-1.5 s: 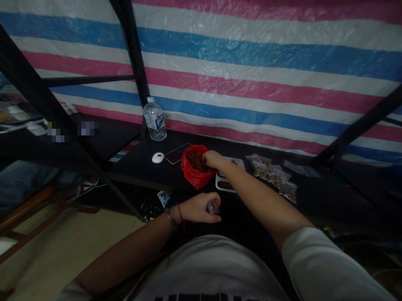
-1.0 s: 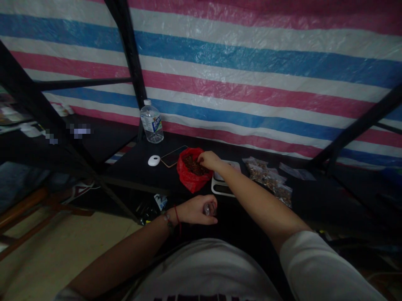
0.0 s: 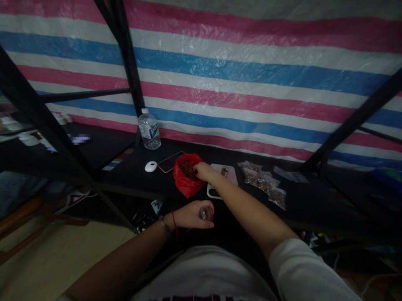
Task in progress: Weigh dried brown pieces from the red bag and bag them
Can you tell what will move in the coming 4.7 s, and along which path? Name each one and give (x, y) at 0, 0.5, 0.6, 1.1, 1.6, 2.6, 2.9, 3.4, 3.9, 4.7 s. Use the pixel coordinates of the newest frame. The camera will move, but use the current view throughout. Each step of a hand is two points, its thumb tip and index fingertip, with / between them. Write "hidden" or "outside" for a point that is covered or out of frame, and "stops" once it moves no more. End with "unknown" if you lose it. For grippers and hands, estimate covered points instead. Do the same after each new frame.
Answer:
small clear zip bag: (206, 214) (208, 218) (208, 218) (209, 214) (206, 196) (201, 213) (200, 210) (199, 209) (200, 204) (208, 180)
left hand: (215, 228)/(213, 218) (218, 233)/(216, 222) (218, 234)/(216, 222) (218, 230)/(216, 220) (214, 204)/(210, 199) (210, 225)/(208, 216) (210, 220)/(207, 211) (209, 219)/(207, 211) (211, 214)/(207, 201) (216, 187)/(215, 172)
right hand: (198, 175)/(194, 174) (196, 174)/(194, 173) (197, 174)/(195, 173) (197, 175)/(194, 174) (198, 174)/(195, 173) (230, 166)/(227, 164) (226, 167)/(224, 167) (230, 167)/(226, 164) (225, 188)/(215, 187) (211, 174)/(209, 177)

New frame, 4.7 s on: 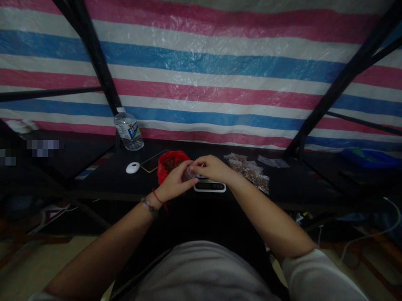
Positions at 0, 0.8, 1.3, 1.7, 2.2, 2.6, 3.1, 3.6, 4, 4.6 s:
small clear zip bag: (190, 173) (182, 175) (186, 176) (186, 177) (190, 176) (190, 174) (183, 173) (191, 176) (196, 178) (200, 175)
left hand: (198, 180)/(197, 165) (186, 166)/(185, 162) (192, 170)/(189, 166) (194, 174)/(192, 169) (198, 182)/(197, 173) (196, 177)/(195, 172) (189, 168)/(188, 170) (200, 180)/(197, 174) (204, 185)/(200, 175) (204, 185)/(202, 176)
right hand: (192, 167)/(191, 170) (209, 168)/(209, 160) (214, 166)/(217, 158) (214, 169)/(217, 156) (222, 167)/(218, 163) (227, 166)/(224, 164) (223, 166)/(221, 163) (211, 167)/(213, 160) (202, 181)/(202, 170) (208, 180)/(204, 161)

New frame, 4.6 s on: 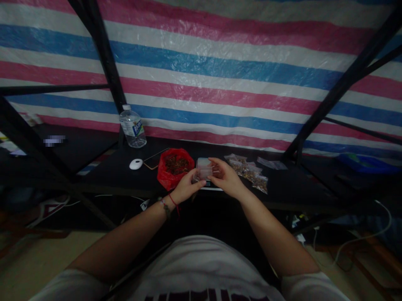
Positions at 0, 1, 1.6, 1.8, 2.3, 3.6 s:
small clear zip bag: (203, 173) (195, 188) (206, 173) (206, 177) (204, 186) (205, 181)
left hand: (206, 182)/(204, 174) (194, 168)/(207, 181) (206, 185)/(207, 178) (206, 183)/(207, 182) (205, 179)/(206, 178) (203, 175)/(201, 175)
right hand: (210, 178)/(207, 160) (203, 181)/(205, 182) (213, 169)/(214, 166) (212, 171)/(213, 168) (208, 174)/(209, 176) (207, 175)/(209, 175)

